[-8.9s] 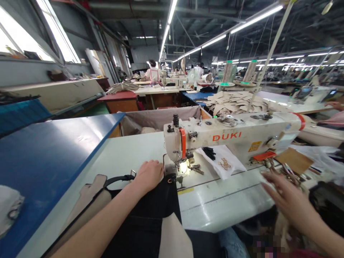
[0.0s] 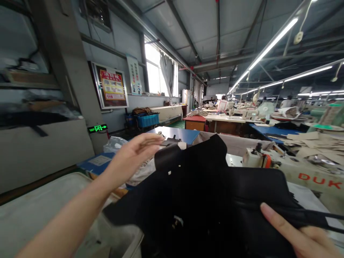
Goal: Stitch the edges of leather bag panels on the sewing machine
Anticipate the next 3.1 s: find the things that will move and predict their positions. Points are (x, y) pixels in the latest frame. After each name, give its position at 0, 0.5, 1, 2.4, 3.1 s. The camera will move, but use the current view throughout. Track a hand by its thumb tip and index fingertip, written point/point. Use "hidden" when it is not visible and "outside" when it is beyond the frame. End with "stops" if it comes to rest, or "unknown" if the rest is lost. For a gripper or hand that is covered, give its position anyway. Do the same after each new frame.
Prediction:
black and beige leather bag panel: hidden (175, 212) (184, 201) (210, 186) (207, 183)
left hand: (160, 148)/(162, 142) (173, 182)/(174, 180) (185, 176)/(186, 178) (224, 179)/(214, 182) (224, 177)/(215, 181)

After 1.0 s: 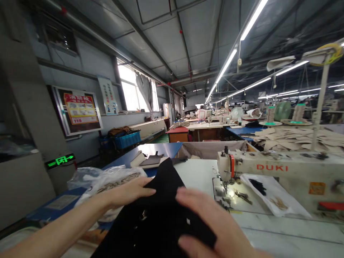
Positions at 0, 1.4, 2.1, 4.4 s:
black and beige leather bag panel: (156, 222) (197, 195) (194, 191) (208, 200)
left hand: (159, 195)/(162, 197) (206, 188)/(199, 194) (207, 186)/(199, 192) (215, 174)/(213, 177)

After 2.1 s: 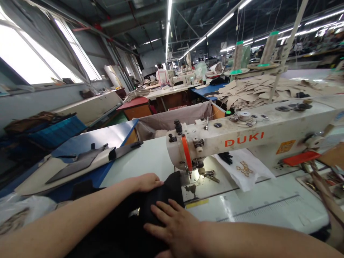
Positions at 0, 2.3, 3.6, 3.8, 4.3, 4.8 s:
black and beige leather bag panel: (126, 229) (150, 237) stops
left hand: (165, 183)/(156, 194) (173, 163)/(172, 167) (167, 209)/(170, 196) (167, 201)/(168, 202) (168, 190)/(166, 196) (167, 188)/(167, 192)

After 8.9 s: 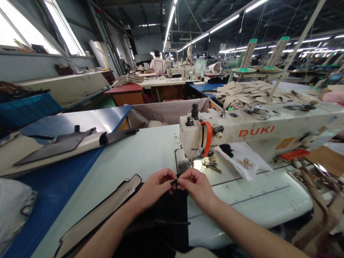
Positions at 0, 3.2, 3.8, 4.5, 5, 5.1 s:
black and beige leather bag panel: (156, 229) (176, 214) (177, 210) (188, 195) (184, 199) (185, 201)
small black leather strip: (174, 183) (176, 172) (184, 186) hidden hidden hidden
left hand: (178, 181)/(176, 181) (184, 177)/(178, 173) (185, 181)/(178, 178) (189, 178)/(181, 177) (186, 180)/(184, 178) (185, 181)/(185, 178)
right hand: (177, 179)/(182, 181) (199, 217)/(206, 217) (195, 210)/(186, 198) (195, 199)/(191, 190) (197, 192)/(190, 182) (197, 194)/(189, 183)

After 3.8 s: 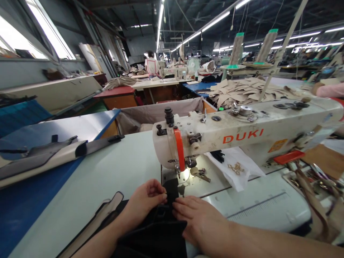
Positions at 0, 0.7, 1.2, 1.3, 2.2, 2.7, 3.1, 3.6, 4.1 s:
black and beige leather bag panel: (150, 240) (165, 219) (161, 225) (163, 227) outside outside (160, 257) (161, 254) (163, 250)
left hand: (168, 197)/(160, 194) (173, 192)/(165, 191) (170, 194)/(168, 192) (169, 195)/(169, 192) (175, 197)/(175, 201) (176, 195)/(176, 199) (174, 194)/(175, 199) (174, 192)/(175, 197) (175, 192)/(177, 197)
right hand: (178, 232)/(169, 217) (178, 218)/(175, 206) (182, 209)/(174, 197) (182, 212)/(173, 198) (185, 201)/(178, 199) (190, 230)/(190, 227) (183, 228)/(182, 224) stops

